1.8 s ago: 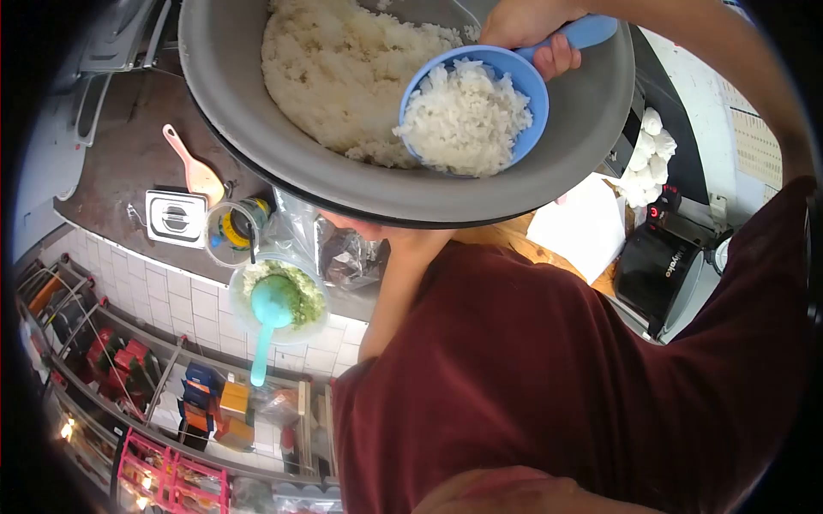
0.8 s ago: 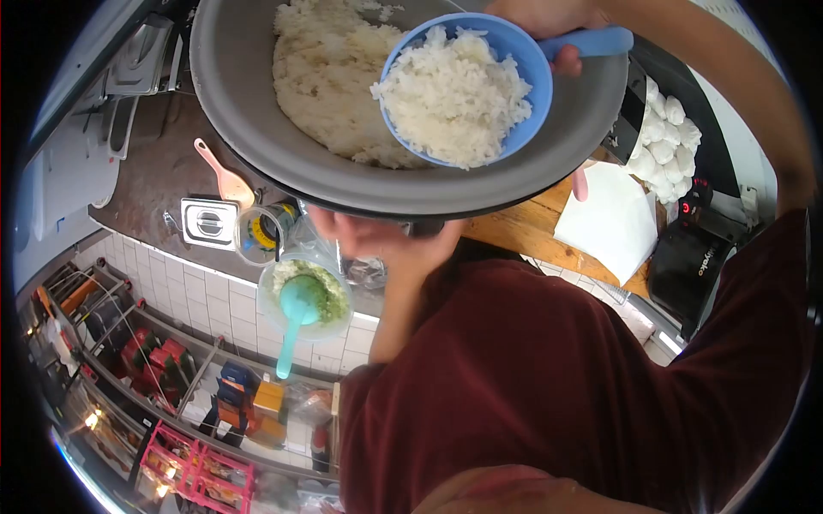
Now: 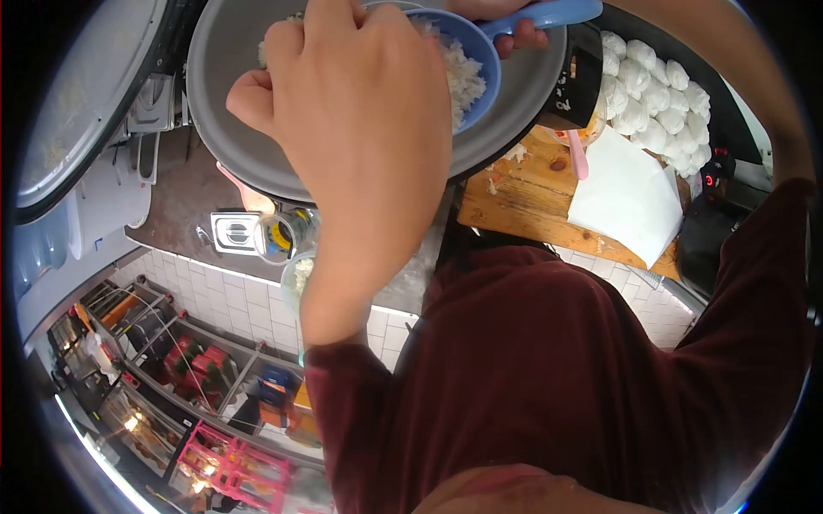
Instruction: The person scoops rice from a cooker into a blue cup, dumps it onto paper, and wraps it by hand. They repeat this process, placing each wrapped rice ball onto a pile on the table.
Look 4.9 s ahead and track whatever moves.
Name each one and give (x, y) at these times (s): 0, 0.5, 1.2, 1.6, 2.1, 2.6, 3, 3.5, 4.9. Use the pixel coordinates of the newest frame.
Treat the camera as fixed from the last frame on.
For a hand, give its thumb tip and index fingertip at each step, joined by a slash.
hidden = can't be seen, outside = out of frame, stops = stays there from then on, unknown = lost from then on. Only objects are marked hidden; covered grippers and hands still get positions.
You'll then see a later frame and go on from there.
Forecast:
blue plastic rice scoop: (478, 54) (495, 42) outside (470, 5) (444, 5) (429, 48) (455, 74) (426, 105) (624, 187)
left hand: (446, 36)/(414, 26) (482, 17)/(450, 14) (559, 185)/(551, 181) (525, 149)/(525, 143) (520, 149)/(524, 125) (473, 196)/(463, 182) (441, 204)/(423, 189) (447, 211)/(434, 193) (585, 213)/(598, 169)
right hand: (457, 53)/(495, 61) (489, 43)/(532, 59) (515, 27)/(560, 55) (530, 2)/(571, 39) outside/(500, 23) (417, 11)/(463, 20) (436, 63)/(450, 49) (396, 67)/(447, 64) (617, 202)/(631, 180)

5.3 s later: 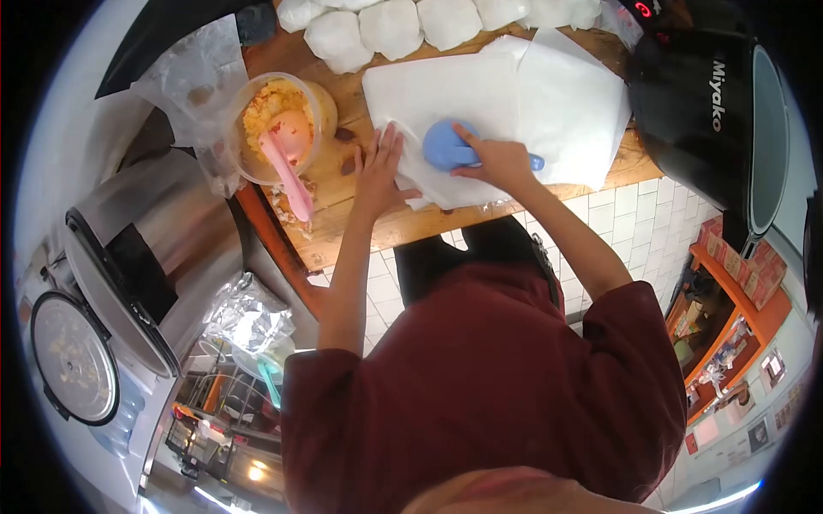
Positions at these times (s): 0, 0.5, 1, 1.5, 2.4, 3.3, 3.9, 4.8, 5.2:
blue plastic rice scoop: (453, 146) (576, 83) (584, 86) stops
white paper wrapper with rice portion: (440, 118) (440, 118) (440, 118) (447, 137) (448, 161) (433, 161) (435, 162) (460, 170) (460, 168)
left hand: (417, 194)/(401, 131) (422, 183)/(394, 150) (422, 181)/(393, 151) (452, 222)/(453, 204) (476, 228)/(491, 221) (460, 201)/(475, 190) (419, 154)/(417, 120) (425, 181)/(434, 174) (411, 170)/(430, 159)
right hand: (457, 173)/(456, 120) (570, 94)/(603, 80) (479, 185)/(481, 172) (493, 191)/(491, 187) (486, 153)/(490, 147) (458, 116)/(452, 103) (476, 200)/(456, 196) (491, 198)/(480, 188) (485, 192)/(485, 184)

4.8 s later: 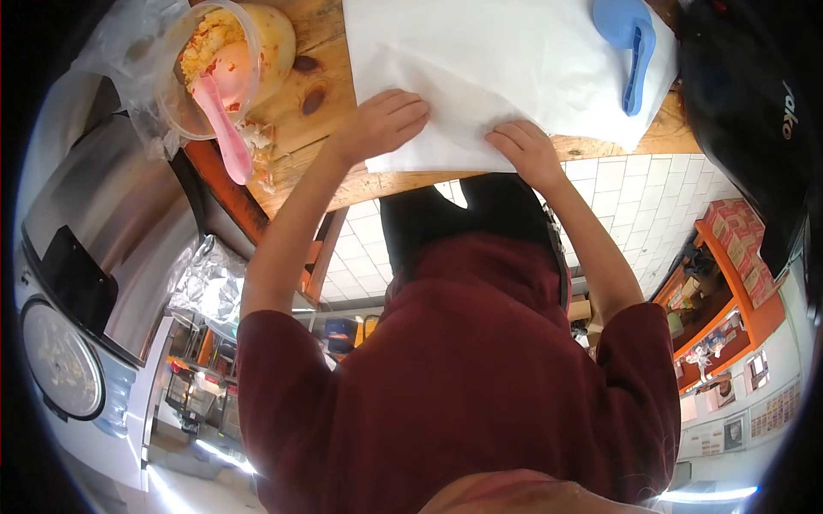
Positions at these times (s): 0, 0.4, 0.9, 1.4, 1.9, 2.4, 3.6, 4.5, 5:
blue plastic rice scoop: (626, 33) (626, 33) (626, 33) (626, 33) (626, 33) (626, 33) (626, 33) hidden (106, 221)
white paper wrapper with rice portion: (458, 108) (454, 104) (467, 89) (479, 89) (543, 82) (580, 63) hidden hidden hidden
left hand: (411, 120)/(422, 110) (392, 105)/(419, 92) (421, 83)/(430, 72) (513, 120)/(463, 65) (504, 68)/(498, 44) outside (386, 200)/(375, 178) (166, 311)/(157, 327) (191, 278)/(168, 293)
right hand: (498, 146)/(485, 132) (491, 138)/(493, 128) (512, 103)/(508, 91) (497, 116)/(502, 95) (523, 91)/(552, 71) (565, 60)/(586, 41) unknown

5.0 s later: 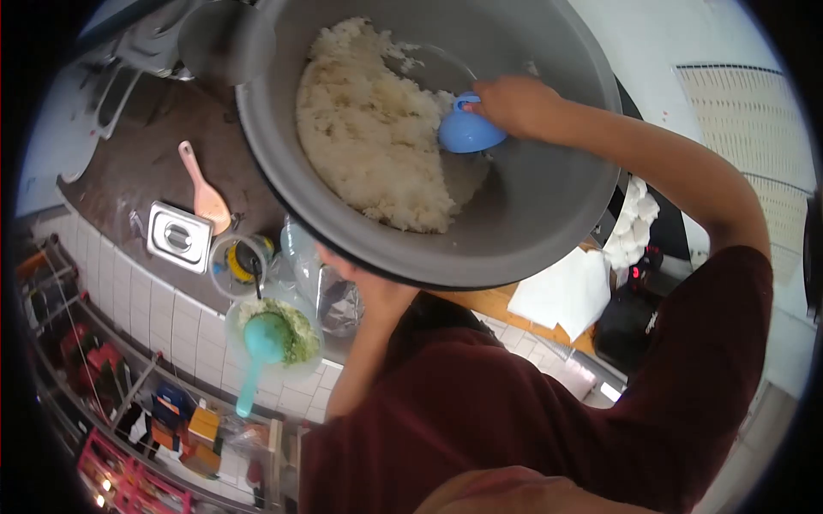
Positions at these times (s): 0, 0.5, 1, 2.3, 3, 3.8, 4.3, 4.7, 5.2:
blue plastic rice scoop: (472, 127) (473, 189) (465, 203) (445, 170) (385, 161) (456, 153) (477, 207) (517, 186) (549, 147)
left hand: (419, 259)/(346, 228) (429, 255)/(350, 235) (418, 269)/(386, 237) (421, 267)/(400, 243) (419, 266)/(405, 245) (419, 262)/(398, 234) (415, 258)/(402, 244) (415, 265)/(398, 245) (414, 253)/(375, 227)
right hand: (467, 107)/(482, 98) (455, 166)/(498, 181) (459, 163)/(520, 189) (457, 135)/(501, 162) (388, 131)/(423, 151) (466, 119)/(497, 161) (471, 174)/(524, 190) (514, 157)/(548, 156) (531, 143)/(545, 119)

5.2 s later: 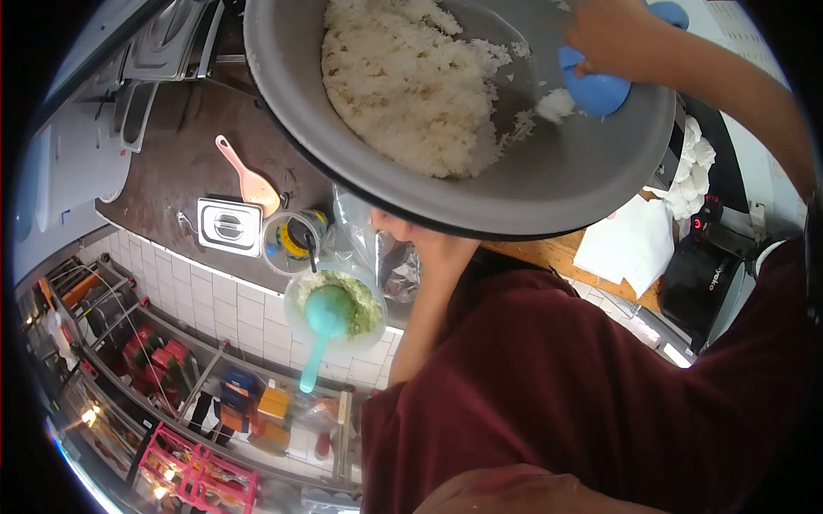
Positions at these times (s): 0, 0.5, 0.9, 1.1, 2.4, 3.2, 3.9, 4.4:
blue plastic rice scoop: (597, 82) (532, 130) (522, 63) (696, 88) (613, 239) (635, 235) (654, 238) (654, 238)
left hand: (472, 208)/(427, 185) (489, 195)/(403, 179) (478, 208)/(400, 184) (463, 199)/(382, 187) (594, 251)/(613, 211) (705, 299)/(713, 303) (597, 261)/(601, 254) (607, 257)/(610, 249)
right hand: (577, 78)/(587, 53) (518, 104)/(572, 92) (557, 49)/(613, 80) (732, 65)/(733, 122) (617, 252)/(625, 247) (639, 247)/(644, 250) (617, 273)/(621, 268) (617, 269)/(621, 265)

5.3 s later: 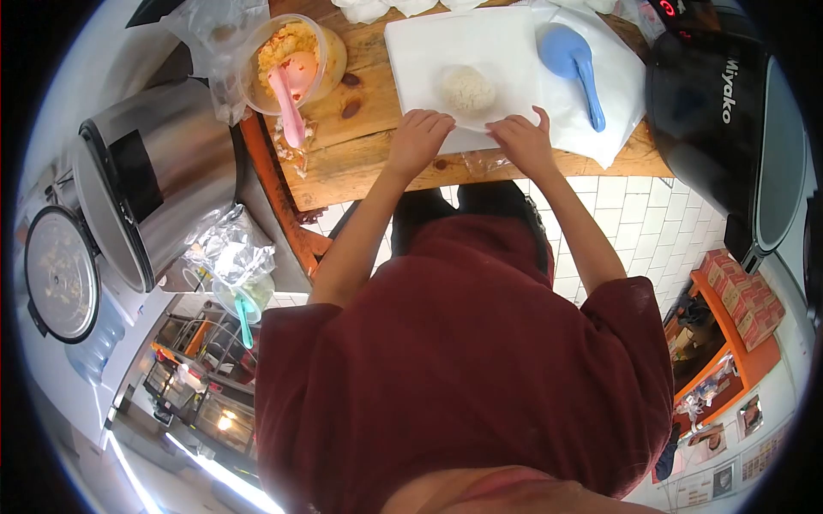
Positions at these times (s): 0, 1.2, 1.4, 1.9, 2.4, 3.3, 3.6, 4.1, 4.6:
white paper wrapper with rice portion: (464, 82) (457, 98) (446, 110) (444, 115) (447, 113) (433, 132) (444, 116) (449, 104) (456, 98)
left hand: (448, 130)/(448, 120) (427, 136)/(427, 128) (415, 159)/(417, 150) (396, 159)/(400, 151) (454, 169)/(466, 167) (435, 182)/(449, 183) (409, 131)/(419, 122) (419, 116)/(421, 101) (431, 108)/(429, 107)
right hand: (492, 132)/(491, 123) (514, 126)/(507, 123) (517, 145)/(506, 144) (502, 155)/(501, 150) (485, 97)/(491, 92) (467, 143)/(453, 134) (483, 137)/(474, 127) (476, 117)/(482, 108) (488, 108)/(487, 92)

